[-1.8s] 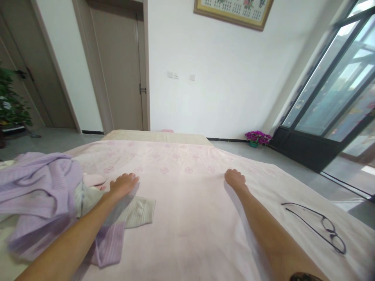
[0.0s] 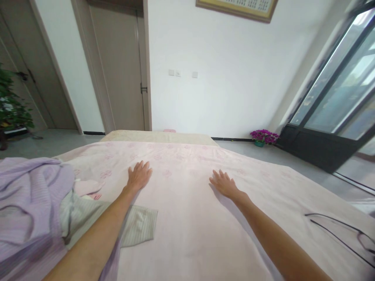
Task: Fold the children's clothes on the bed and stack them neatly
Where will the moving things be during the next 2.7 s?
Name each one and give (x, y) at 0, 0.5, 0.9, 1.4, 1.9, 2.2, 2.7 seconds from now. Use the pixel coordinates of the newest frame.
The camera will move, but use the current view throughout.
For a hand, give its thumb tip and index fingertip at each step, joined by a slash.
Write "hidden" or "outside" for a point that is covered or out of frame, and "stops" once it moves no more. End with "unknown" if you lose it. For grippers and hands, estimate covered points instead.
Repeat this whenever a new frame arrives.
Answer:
lilac long-sleeved child's shirt: (32, 212) (32, 212) (32, 212) (32, 212) (32, 212) (32, 212) (18, 211)
left hand: (150, 169)/(149, 164) (149, 227)/(154, 210) (119, 263)/(131, 234) (79, 274)/(95, 251) (65, 261)/(81, 249) (55, 258)/(75, 242) (52, 254)/(69, 240)

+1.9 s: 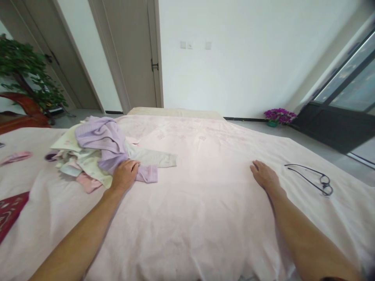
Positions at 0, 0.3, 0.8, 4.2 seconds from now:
pile of cream, grey and pink children's clothes: (81, 160) (81, 160) (81, 160) (99, 149)
left hand: (137, 165)/(141, 164) (133, 162)/(138, 160) (131, 160)/(135, 159) (135, 144)/(139, 142)

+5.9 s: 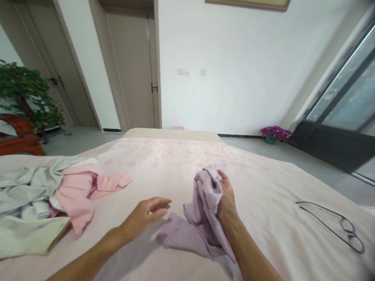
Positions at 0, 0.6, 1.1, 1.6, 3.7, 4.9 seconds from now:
lilac long-sleeved child's shirt: (205, 212) (181, 210) (183, 211) (192, 208) (186, 209) (187, 215)
left hand: (165, 209)/(170, 202) (166, 176)/(171, 175) (177, 178)/(179, 176) (166, 219)/(168, 202) (165, 169)/(167, 165) (177, 182)/(175, 173)
right hand: (216, 177)/(219, 171) (206, 178)/(201, 173) (202, 169)/(201, 175) (222, 178)/(226, 183) (224, 167)/(225, 176) (261, 185)/(264, 185)

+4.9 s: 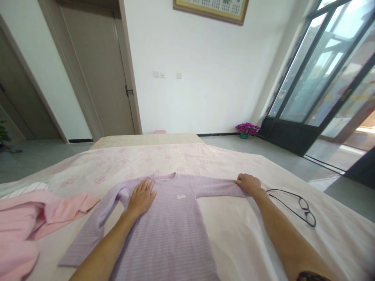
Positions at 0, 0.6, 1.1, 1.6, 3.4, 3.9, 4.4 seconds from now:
left hand: (154, 192)/(152, 182) (154, 192)/(152, 182) (154, 192)/(152, 182) (154, 192)/(153, 182) (58, 184)/(61, 181) (109, 199)/(116, 192) (107, 191)/(109, 189)
right hand: (236, 179)/(238, 180) (204, 191)/(204, 182) (232, 187)/(234, 180) unknown

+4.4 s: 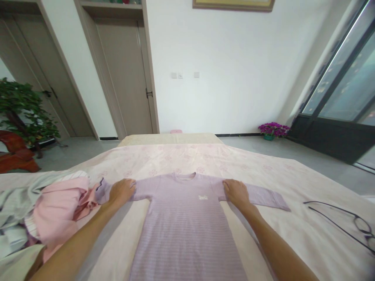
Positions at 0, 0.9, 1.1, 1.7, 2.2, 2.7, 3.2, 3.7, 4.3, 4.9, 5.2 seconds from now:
left hand: (135, 185)/(136, 183) (163, 176)/(162, 170) (175, 190)/(171, 180) (176, 245)/(176, 219) outside/(166, 262) outside/(175, 280) (106, 188)/(99, 183) (132, 182)/(132, 180) (171, 196)/(168, 185) stops
right hand: (224, 183)/(223, 182) (203, 173)/(203, 168) (193, 185)/(196, 174) (192, 234)/(191, 211) outside/(196, 263) outside/(189, 248) (188, 228)/(184, 209) unknown

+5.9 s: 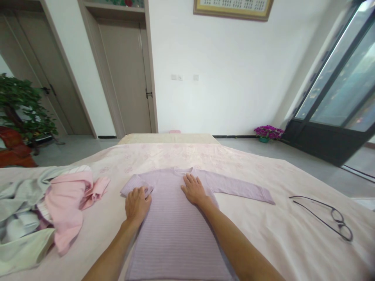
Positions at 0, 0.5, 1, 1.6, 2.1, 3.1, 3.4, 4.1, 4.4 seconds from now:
lilac long-sleeved child's shirt: (176, 217) (175, 218) (176, 217) (183, 220) (191, 220) (195, 221) (193, 209) (192, 212) (190, 208)
left hand: (147, 195)/(146, 189) (145, 194)/(144, 192) (147, 193)/(149, 187) (144, 234)/(137, 237) (158, 238)/(159, 238) (173, 170)/(178, 176) (177, 172)/(176, 175) (171, 174)/(169, 173) (161, 178)/(159, 174)
right hand: (182, 186)/(184, 177) (167, 193)/(165, 193) unknown

